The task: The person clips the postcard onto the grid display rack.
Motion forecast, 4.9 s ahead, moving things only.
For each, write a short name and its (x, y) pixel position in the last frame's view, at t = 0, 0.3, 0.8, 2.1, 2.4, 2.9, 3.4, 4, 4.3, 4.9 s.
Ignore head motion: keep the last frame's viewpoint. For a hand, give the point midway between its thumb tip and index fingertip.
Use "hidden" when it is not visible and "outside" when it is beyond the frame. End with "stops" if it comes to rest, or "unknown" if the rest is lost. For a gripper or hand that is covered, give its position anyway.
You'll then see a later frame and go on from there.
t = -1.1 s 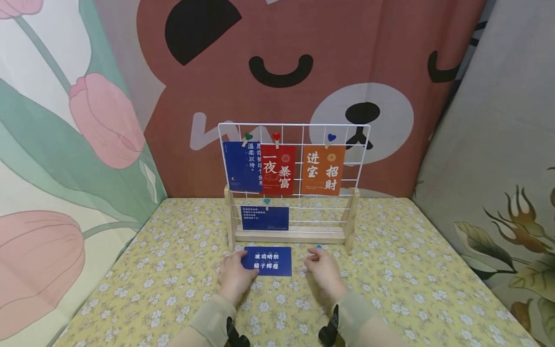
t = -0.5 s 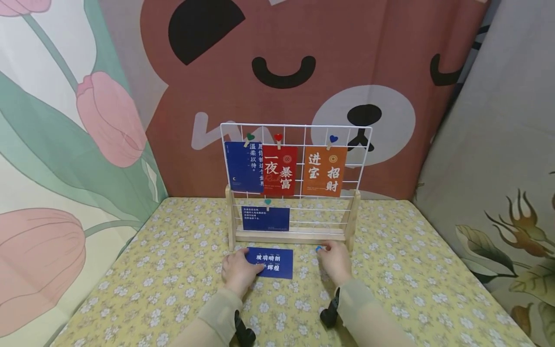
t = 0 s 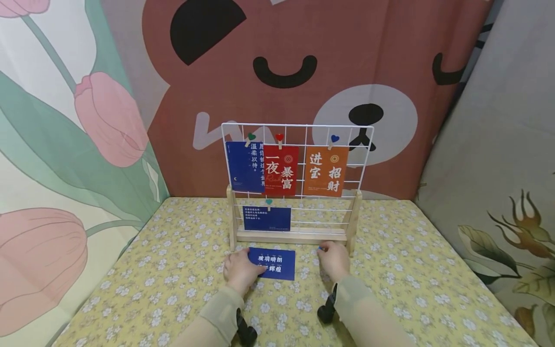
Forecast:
dark blue postcard with two lines of large white characters: (271, 264) (270, 264) (273, 269) (274, 265) (275, 265) (278, 265) (278, 265) (278, 263) (282, 257) (304, 240)
small wooden clip with light blue heart: (323, 249) (318, 252) (312, 256) (319, 251) (319, 252) (319, 253) (321, 252) (323, 249) (328, 246) (340, 226)
left hand: (259, 259) (258, 259) (260, 265) (257, 251) (255, 250) (256, 252) (257, 253) (255, 253) (260, 248) (284, 230)
right hand: (321, 249) (320, 254) (315, 257) (320, 252) (322, 251) (322, 252) (323, 251) (325, 251) (330, 245) (344, 224)

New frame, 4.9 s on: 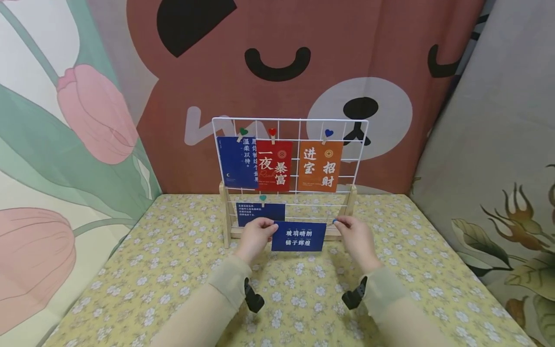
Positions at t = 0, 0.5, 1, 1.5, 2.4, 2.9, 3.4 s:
dark blue postcard with two lines of large white characters: (298, 236) (308, 226) (312, 220) (310, 217) (310, 218) (310, 218) hidden
small wooden clip with light blue heart: (335, 222) (342, 207) (331, 204) (325, 203) (321, 202) (318, 202) hidden
left hand: (278, 226) (287, 216) (293, 211) stops
right hand: (338, 220) (345, 205) (336, 202) (330, 200) (325, 200) (322, 200) unknown

